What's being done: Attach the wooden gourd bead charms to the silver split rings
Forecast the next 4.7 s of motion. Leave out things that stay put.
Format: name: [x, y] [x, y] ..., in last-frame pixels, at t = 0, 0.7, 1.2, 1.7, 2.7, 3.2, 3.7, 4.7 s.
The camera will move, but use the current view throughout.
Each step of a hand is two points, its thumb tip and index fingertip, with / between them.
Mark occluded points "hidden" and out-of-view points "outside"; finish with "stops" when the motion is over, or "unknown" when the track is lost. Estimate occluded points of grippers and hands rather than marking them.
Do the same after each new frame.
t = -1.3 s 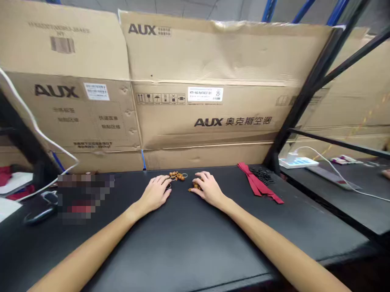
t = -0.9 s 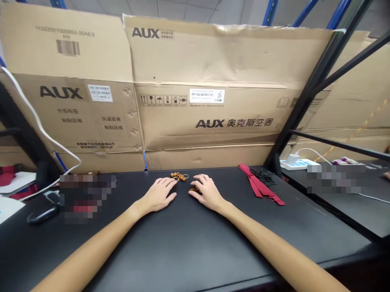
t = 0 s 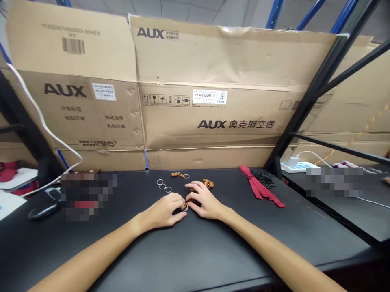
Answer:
wooden gourd bead charm: [184, 205] [189, 199] [190, 200] [189, 200] [188, 201] [192, 196] [197, 184] [199, 182]
silver split ring: [185, 207] [184, 200] [184, 201] [185, 201] [183, 200] [181, 198] [176, 193] [168, 186]
wooden gourd bead charm: [176, 174] [176, 174] [176, 174] [176, 174] [176, 174] [176, 174] [176, 174] [185, 203]
silver split ring: [186, 176] [186, 176] [186, 176] [186, 176] [186, 176] [186, 176] [186, 176] [188, 199]
left hand: [185, 214]/[183, 214] [183, 203]/[183, 206] [183, 205]/[184, 207] [182, 202]/[182, 207] [183, 203]/[184, 207] [181, 200]/[179, 204] [172, 188]/[172, 183] [183, 204]/[184, 206]
right hand: [190, 203]/[188, 203] [189, 201]/[188, 200] [188, 201]/[189, 205] [189, 201]/[188, 201] [188, 202]/[188, 204] [192, 197]/[192, 198] [195, 189]/[194, 187] [192, 203]/[191, 204]

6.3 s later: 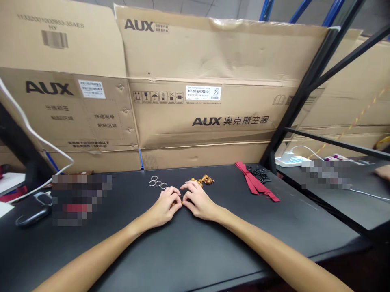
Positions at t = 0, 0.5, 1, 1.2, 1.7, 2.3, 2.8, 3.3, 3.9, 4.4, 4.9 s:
wooden gourd bead charm: [179, 205] [175, 212] [185, 215] [190, 212] [192, 203] [189, 202] [190, 203] [190, 202] [190, 194] [195, 189] [194, 186]
silver split ring: [181, 200] [181, 199] [180, 202] [180, 202] [180, 203] [180, 202] [179, 202] [179, 202] [176, 197] [168, 190] [167, 189]
left hand: [181, 203]/[180, 208] [179, 202]/[181, 203] [178, 201]/[177, 205] [178, 201]/[178, 205] [177, 200]/[179, 205] [179, 204]/[179, 206] [179, 203]/[178, 206] [179, 203]/[179, 207] [176, 199]/[175, 202] [171, 193]/[171, 189] [174, 197]/[176, 187]
right hand: [185, 202]/[184, 204] [184, 203]/[184, 201] [182, 209]/[187, 210] [190, 204]/[189, 205] [187, 202]/[186, 204] [185, 201]/[186, 203] [184, 203]/[185, 205] [185, 201]/[186, 204] [188, 194]/[189, 194] [189, 193]/[191, 179] [189, 188]/[190, 174]

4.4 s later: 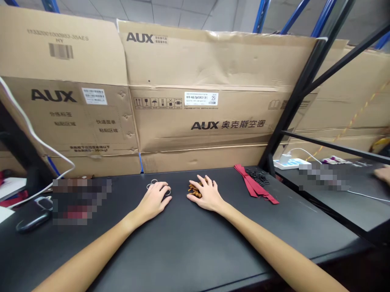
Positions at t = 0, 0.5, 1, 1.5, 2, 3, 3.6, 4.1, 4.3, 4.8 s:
silver split ring: [168, 193] [167, 192] [166, 192] [163, 192] [163, 192] [163, 192] [163, 192] [175, 202] [173, 208] [174, 205]
left hand: [171, 196]/[171, 192] [174, 201]/[175, 190] [165, 191]/[169, 186] [179, 216]/[181, 197] [176, 226]/[180, 202] [175, 231]/[178, 202] [172, 228]/[177, 202] [171, 217]/[177, 208] [171, 214]/[177, 210] [171, 209]/[176, 209]
right hand: [189, 196]/[190, 182] [189, 191]/[189, 177] [193, 187]/[188, 179] [184, 215]/[182, 191] [186, 218]/[182, 196] unknown

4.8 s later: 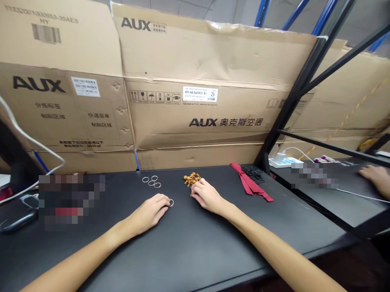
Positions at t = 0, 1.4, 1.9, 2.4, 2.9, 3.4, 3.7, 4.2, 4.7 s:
wooden gourd bead charm: [193, 190] [182, 208] [181, 205] stops
silver split ring: [170, 203] [175, 210] [177, 204] stops
left hand: [167, 207]/[172, 208] [177, 204]/[179, 209] [178, 206]/[178, 205] [178, 205]/[179, 210] [173, 205]/[174, 211] [175, 201]/[174, 210] stops
right hand: [193, 193]/[193, 197] [181, 202]/[182, 208] stops

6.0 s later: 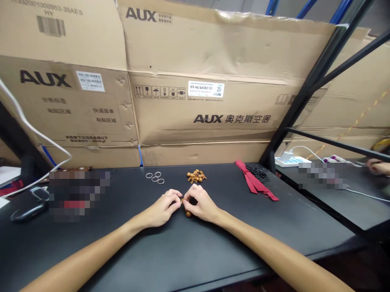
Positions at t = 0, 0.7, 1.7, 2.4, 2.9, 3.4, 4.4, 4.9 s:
wooden gourd bead charm: [188, 211] [188, 211] hidden [189, 199] stops
silver split ring: [181, 200] hidden hidden [173, 203] [173, 199] stops
left hand: [181, 202]/[180, 210] [180, 201]/[179, 210] [181, 202]/[175, 210] [174, 209]/[170, 207] [171, 201]/[171, 206] stops

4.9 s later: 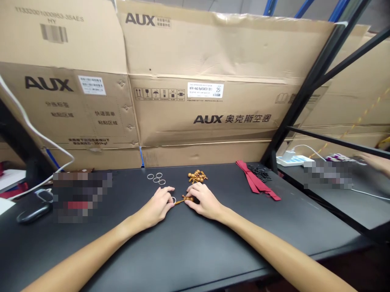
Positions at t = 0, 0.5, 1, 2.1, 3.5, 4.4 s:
silver split ring: [161, 182] [161, 182] [161, 182] [161, 182] [162, 183] [170, 196]
wooden gourd bead charm: [188, 199] [190, 195] [187, 190] [180, 175] stops
silver split ring: [173, 200] [176, 202] [175, 194] [172, 182] stops
wooden gourd bead charm: hidden hidden hidden [194, 180] [194, 180] [196, 188]
left hand: [172, 202]/[171, 207] [172, 204]/[173, 208] [178, 208]/[178, 203] [175, 215]/[178, 195] [169, 198]/[169, 188] [169, 199]/[169, 200]
right hand: [187, 201]/[188, 200] [187, 198]/[188, 195] [188, 201]/[188, 196] [188, 214]/[183, 191] [192, 192]/[190, 180] [199, 191]/[192, 189]

